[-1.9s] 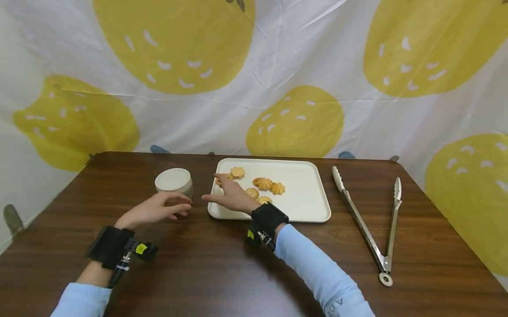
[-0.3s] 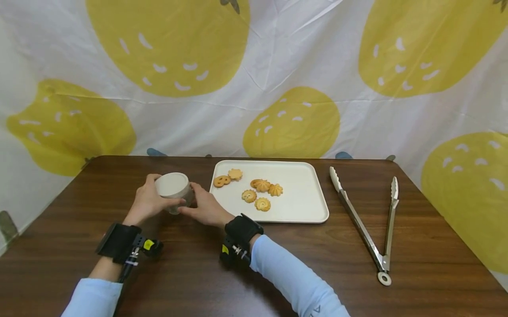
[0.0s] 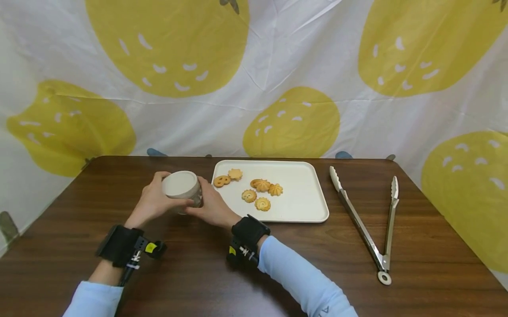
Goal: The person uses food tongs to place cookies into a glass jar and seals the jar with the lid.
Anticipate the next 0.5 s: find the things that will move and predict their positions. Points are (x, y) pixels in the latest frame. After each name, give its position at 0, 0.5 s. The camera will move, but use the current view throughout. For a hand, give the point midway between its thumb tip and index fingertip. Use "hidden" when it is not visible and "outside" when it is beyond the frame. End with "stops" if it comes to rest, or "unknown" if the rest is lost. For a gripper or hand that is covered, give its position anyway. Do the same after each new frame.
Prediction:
clear glass jar: (185, 198) (212, 202)
round white jar lid: (180, 184) (209, 188)
left hand: (182, 184) (210, 189)
right hand: (191, 189) (216, 189)

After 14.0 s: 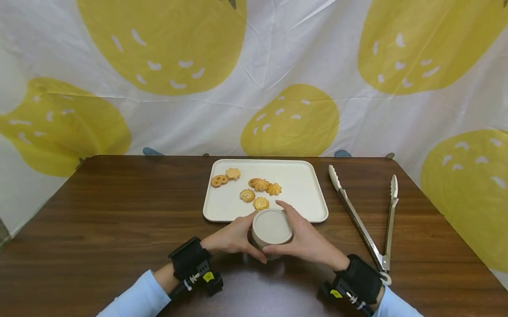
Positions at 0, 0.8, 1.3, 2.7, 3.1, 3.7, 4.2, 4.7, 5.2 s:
round white jar lid: (272, 226) (271, 227) (273, 227) (271, 227) (272, 226) (275, 224) (289, 219) (317, 227) (322, 242)
right hand: (265, 219) (265, 223) (266, 221) (263, 222) (264, 221) (268, 217) (279, 212) (303, 219) (309, 234)

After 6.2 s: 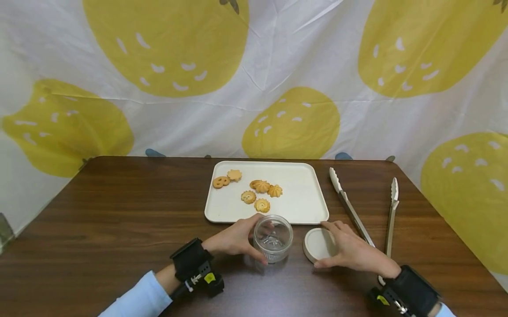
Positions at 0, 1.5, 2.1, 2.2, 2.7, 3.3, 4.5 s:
metal tongs with white tips: (374, 225) (374, 225) (376, 219) (377, 215) (361, 185) (343, 180) (328, 202)
right hand: (310, 235) (355, 212) (363, 204) (364, 202) (353, 193) (339, 189) (326, 204)

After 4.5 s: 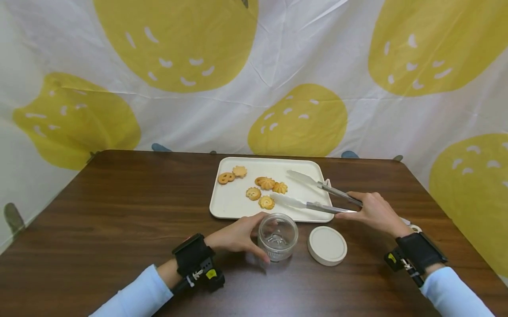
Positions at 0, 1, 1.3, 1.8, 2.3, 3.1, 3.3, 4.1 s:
metal tongs with white tips: (334, 201) (329, 201) (331, 201) (340, 203) (346, 212) (346, 236) stops
golden swirl cookie: (280, 188) (281, 185) (282, 185) (288, 186) (285, 190) (275, 220) (276, 222) (275, 225)
right hand: (331, 202) (327, 202) (328, 203) (338, 207) (345, 214) (348, 235) (349, 235) (349, 239)

